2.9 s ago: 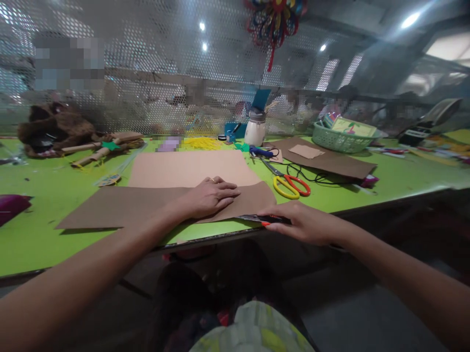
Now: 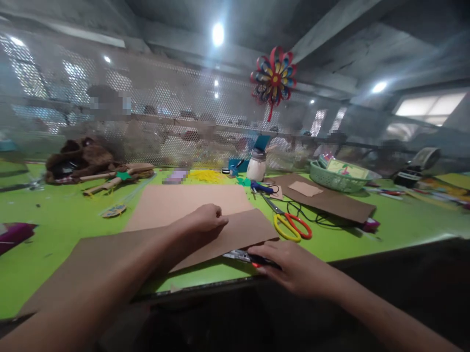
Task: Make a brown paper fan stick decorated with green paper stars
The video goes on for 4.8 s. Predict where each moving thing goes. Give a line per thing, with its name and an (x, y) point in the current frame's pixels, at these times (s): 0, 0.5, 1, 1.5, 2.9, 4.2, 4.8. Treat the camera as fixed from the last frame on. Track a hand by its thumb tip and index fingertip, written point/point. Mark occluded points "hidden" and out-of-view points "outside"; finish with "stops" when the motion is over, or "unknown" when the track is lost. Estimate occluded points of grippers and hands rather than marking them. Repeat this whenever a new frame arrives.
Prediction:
long brown paper strip: (165, 249) (174, 238) (181, 237) (183, 239) (182, 239) (187, 238) (193, 237)
red and black utility knife: (254, 259) (247, 228) (247, 226) (241, 227) (233, 237) (211, 245) (211, 244)
left hand: (227, 219)/(219, 222) (219, 200)/(215, 204) (207, 222)/(213, 221) (208, 225)/(213, 221) (209, 223)/(213, 221) (208, 223)/(213, 220) (211, 222)/(215, 221)
right hand: (263, 270)/(249, 256) (252, 232)/(250, 229) (252, 231)/(246, 228) (242, 231)/(238, 229) (238, 240)/(231, 239) (213, 251)/(208, 251) (213, 250)/(209, 248)

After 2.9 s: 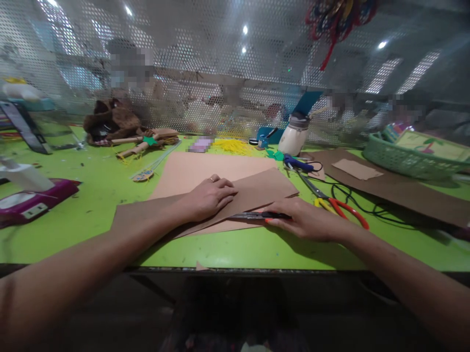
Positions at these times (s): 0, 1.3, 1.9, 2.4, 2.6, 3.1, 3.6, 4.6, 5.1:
long brown paper strip: (206, 211) (210, 210) (217, 210) stops
red and black utility knife: (263, 217) (238, 223) (238, 222) (245, 224) (244, 224) (235, 224) (224, 230) (211, 238) (198, 244)
left hand: (234, 198)/(238, 195) (233, 197)/(238, 194) (237, 196)/(240, 195) (202, 191)/(203, 188) (192, 208)/(201, 200) stops
right hand: (269, 223)/(260, 219) (240, 232)/(234, 229) (241, 230)/(235, 226) (249, 231)/(241, 227) (248, 232)/(241, 225) (232, 233)/(228, 228) (223, 239)/(221, 235) (212, 249)/(211, 247) (197, 256)/(203, 255)

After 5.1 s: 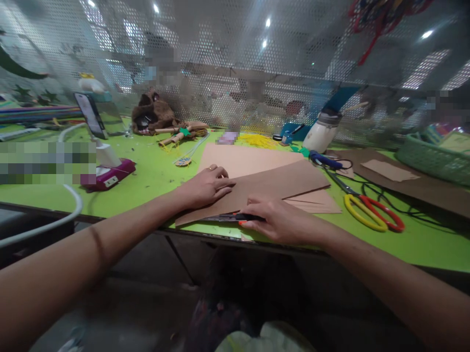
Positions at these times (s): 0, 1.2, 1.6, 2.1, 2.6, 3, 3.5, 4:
long brown paper strip: (250, 191) (249, 191) (246, 191) (234, 188) (242, 167) (248, 174) (266, 166) (370, 76)
red and black utility knife: (238, 218) (217, 231) (318, 163) (368, 184) (352, 169) (375, 191) stops
left hand: (230, 191)/(236, 185) (230, 190)/(234, 184) (231, 189)/(232, 182) (228, 193)/(230, 172) (220, 153)/(235, 147) (227, 155)/(227, 159) (239, 141)/(232, 144) (222, 113)/(224, 96)
right hand: (242, 224)/(244, 226) (225, 238)/(226, 235) (326, 177)/(321, 171) (368, 189)/(368, 192) (346, 160)/(342, 164) (296, 166)/(296, 158) (310, 169)/(309, 168) (372, 129)/(368, 137)

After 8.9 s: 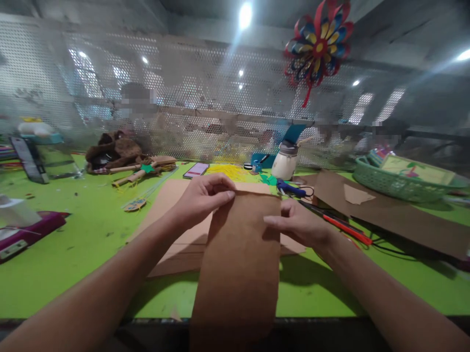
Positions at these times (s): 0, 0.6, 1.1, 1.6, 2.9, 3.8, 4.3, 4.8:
long brown paper strip: (241, 264) (248, 264) (249, 258) (255, 254) (254, 249) (256, 250) (258, 253) (258, 255)
left hand: (237, 195)/(235, 195) (245, 206)/(239, 209) (249, 212)/(244, 211) (250, 212)/(247, 212) (246, 210)/(249, 210) (246, 212)/(247, 213) (245, 214)/(248, 208) (252, 210)/(245, 225)
right hand: (267, 224)/(261, 228) (256, 208)/(257, 206) (254, 212)/(257, 208) (257, 212)/(259, 207) (263, 210)/(265, 208) (260, 212)/(260, 209) (262, 212)/(263, 209) (258, 212)/(259, 210)

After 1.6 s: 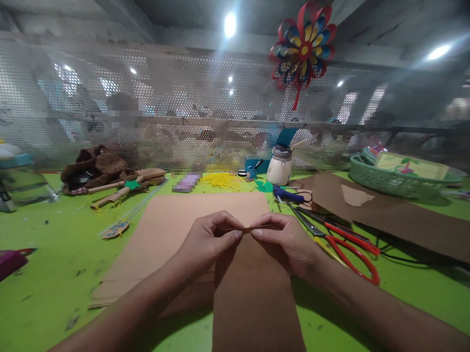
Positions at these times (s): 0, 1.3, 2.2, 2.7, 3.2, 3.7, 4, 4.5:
long brown paper strip: (254, 291) (252, 286) (255, 287) (258, 290) (258, 293) (258, 293) (263, 294) (266, 296)
left hand: (246, 235)/(242, 234) (240, 234)/(244, 234) (241, 237)/(242, 237) (239, 238)/(243, 231) (247, 234)/(241, 252) (243, 226)/(236, 255) (248, 239)/(242, 262) (250, 240)/(243, 262)
right hand: (253, 236)/(255, 228) (260, 233)/(262, 230) (256, 236)/(257, 232) (259, 235)/(259, 232) (254, 236)/(255, 233) (254, 238)/(252, 237) (256, 238)/(253, 243) (256, 239)/(252, 245)

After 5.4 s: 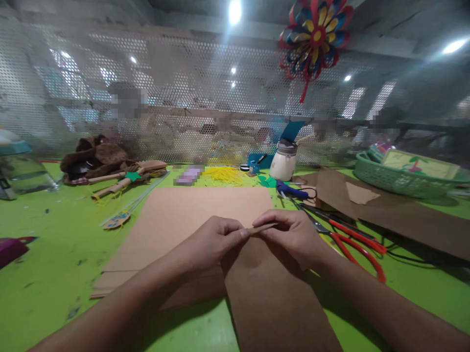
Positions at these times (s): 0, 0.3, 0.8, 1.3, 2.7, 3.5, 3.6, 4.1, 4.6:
left hand: (258, 232)/(242, 253) (255, 230)/(244, 251) (252, 229)/(238, 248) (253, 234)/(254, 248) (253, 232)/(247, 249) (254, 235)/(253, 249) (254, 235)/(255, 248) (255, 235)/(253, 250) (257, 234)/(251, 246)
right hand: (257, 232)/(255, 229) (260, 229)/(260, 223) (268, 233)/(257, 213) (256, 234)/(261, 233) (267, 211)/(269, 221) (257, 232)/(260, 234) (258, 232)/(261, 234) (257, 237)/(260, 235) (257, 228)/(265, 233)

